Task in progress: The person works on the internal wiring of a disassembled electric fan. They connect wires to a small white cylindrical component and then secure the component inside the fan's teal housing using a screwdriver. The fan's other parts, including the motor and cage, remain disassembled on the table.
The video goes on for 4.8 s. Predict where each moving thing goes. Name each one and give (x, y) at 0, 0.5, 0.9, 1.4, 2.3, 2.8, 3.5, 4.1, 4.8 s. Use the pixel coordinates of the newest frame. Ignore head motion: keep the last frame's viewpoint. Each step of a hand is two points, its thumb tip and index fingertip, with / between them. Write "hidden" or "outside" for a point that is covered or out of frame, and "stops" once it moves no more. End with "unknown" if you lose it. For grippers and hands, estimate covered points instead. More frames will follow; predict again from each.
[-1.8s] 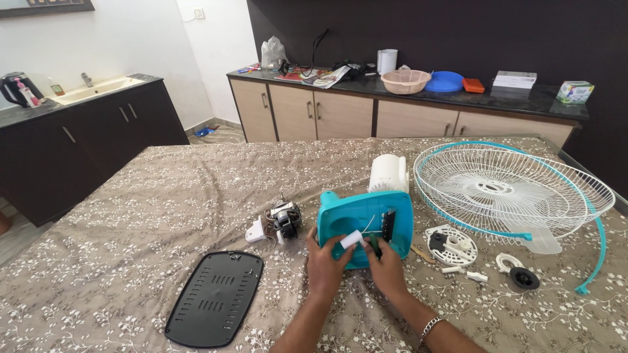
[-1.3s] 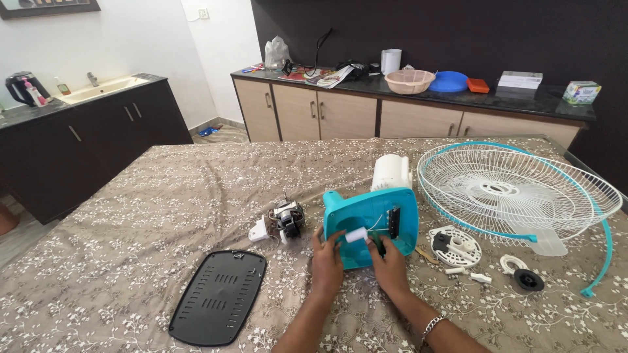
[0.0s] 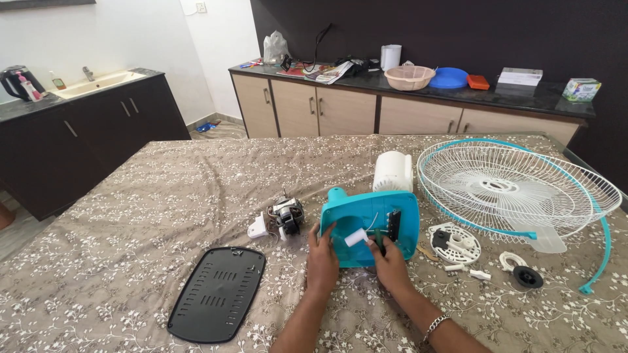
left hand: (329, 243)/(333, 222) (328, 242)/(333, 223) (328, 242)/(333, 223) (348, 252)/(343, 232) (353, 250)/(341, 229) (357, 250)/(347, 235) (354, 249)/(346, 234) (360, 252)/(351, 238) (360, 252)/(350, 239)

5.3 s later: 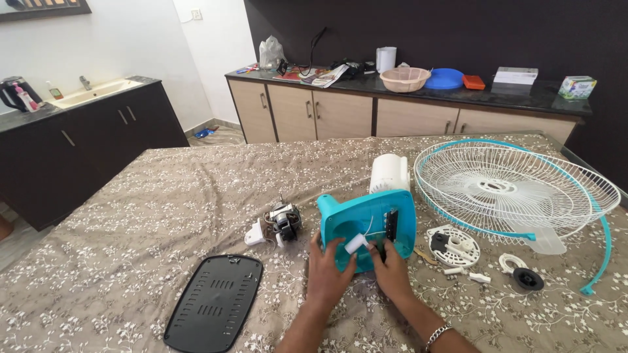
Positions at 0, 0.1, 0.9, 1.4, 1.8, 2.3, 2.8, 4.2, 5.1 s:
green-handled screwdriver: (380, 248) (379, 248) (379, 248) (382, 246) (392, 250) (386, 264) (382, 260) (378, 261) (369, 253)
left hand: (354, 257)/(342, 238) (352, 257)/(337, 237) (361, 254)/(363, 242) (363, 250)/(368, 245) (358, 248)/(366, 242) (362, 247)/(361, 240) (363, 248)/(362, 241) (360, 247)/(361, 238) (358, 244)/(358, 240)
right hand: (371, 247)/(372, 245) (370, 246)/(372, 244) (372, 249)/(377, 242) (376, 246)/(371, 241) (382, 251)/(382, 248) (379, 269)/(387, 259) (374, 264)/(378, 255) (373, 265)/(376, 256) (368, 265)/(373, 257)

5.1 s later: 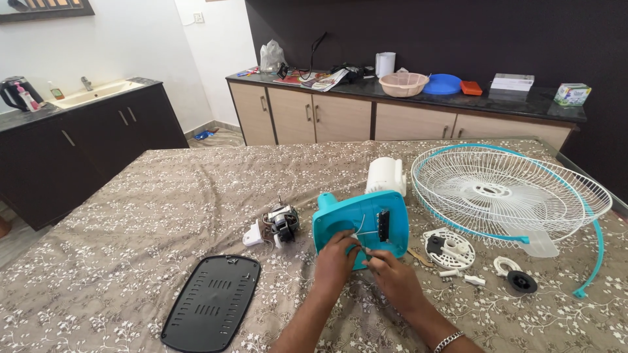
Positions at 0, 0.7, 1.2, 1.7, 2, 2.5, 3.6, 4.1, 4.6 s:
left hand: (358, 247)/(357, 243) (357, 247)/(357, 244) (357, 249)/(358, 243) (356, 247)/(357, 243) (352, 252)/(348, 243) (325, 230)/(306, 224) (320, 236)/(317, 229) stops
right hand: (368, 268)/(372, 260) (372, 272)/(362, 260) (370, 274)/(361, 260) (367, 272)/(363, 264) (369, 274)/(357, 261) (370, 270)/(361, 255) (364, 287)/(352, 279) stops

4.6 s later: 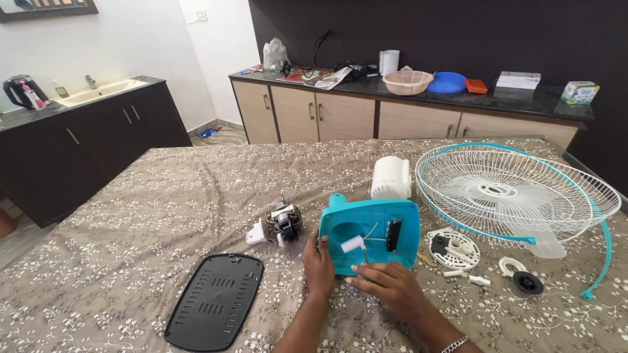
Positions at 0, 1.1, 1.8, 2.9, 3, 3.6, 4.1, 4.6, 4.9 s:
green-handled screwdriver: (367, 260) (385, 261) (397, 259) (398, 256) (398, 256) (395, 258) stops
left hand: (323, 236)/(320, 229) (317, 233)/(316, 228) (355, 229)/(351, 214) (392, 230)/(391, 222) (392, 231)/(391, 223) (386, 229)/(389, 216) (388, 235)/(391, 222) stops
right hand: (363, 287)/(351, 279) (377, 267)/(379, 255) (385, 256)/(397, 231) (383, 258)/(396, 243) (383, 257)/(396, 242) (388, 260)/(396, 237) (390, 263)/(396, 256) stops

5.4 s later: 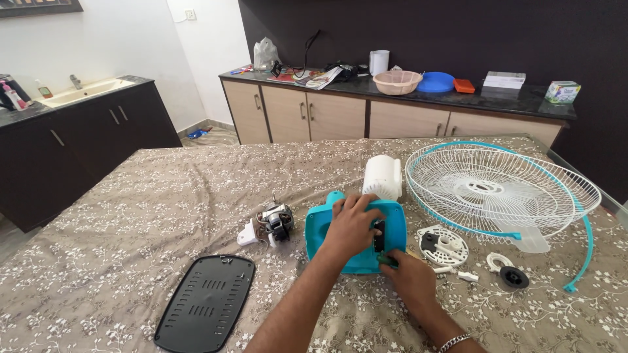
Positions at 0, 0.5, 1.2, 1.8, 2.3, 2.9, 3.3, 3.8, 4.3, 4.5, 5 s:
left hand: (375, 235)/(381, 221) (377, 235)/(380, 221) (376, 235)/(380, 221) (376, 235)/(382, 215) (379, 225)/(381, 210) (245, 257)/(235, 263) (250, 276)/(240, 277) (265, 238)/(259, 243) (370, 250)/(367, 241) (372, 248)/(364, 238) (376, 237)/(371, 221)
right hand: (380, 266)/(387, 257) (381, 264)/(385, 257) (380, 261)/(388, 259) (380, 260)/(393, 245) (377, 260)/(396, 245) (375, 267)/(393, 250) (375, 268)/(389, 252) (385, 254)/(387, 242) (378, 264)/(375, 246) (379, 262)/(378, 249) (383, 253)/(385, 251)

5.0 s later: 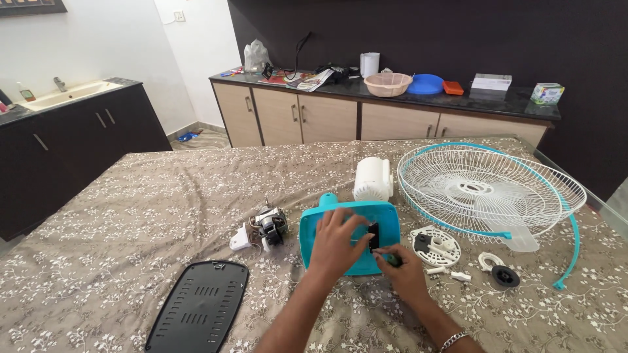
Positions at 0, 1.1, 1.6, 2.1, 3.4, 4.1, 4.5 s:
green-handled screwdriver: (391, 258) (390, 222) (388, 224) (388, 227) (383, 229) stops
left hand: (370, 240)/(365, 225) (371, 229)/(375, 218) (370, 229)/(374, 218) (372, 228)/(373, 221) (367, 230)/(373, 220) stops
right hand: (377, 256)/(378, 254) (380, 224)/(378, 225) (377, 224)/(379, 226) (378, 227)/(382, 225) (379, 238)/(386, 219) (379, 239)/(384, 216) (382, 241)/(380, 224)

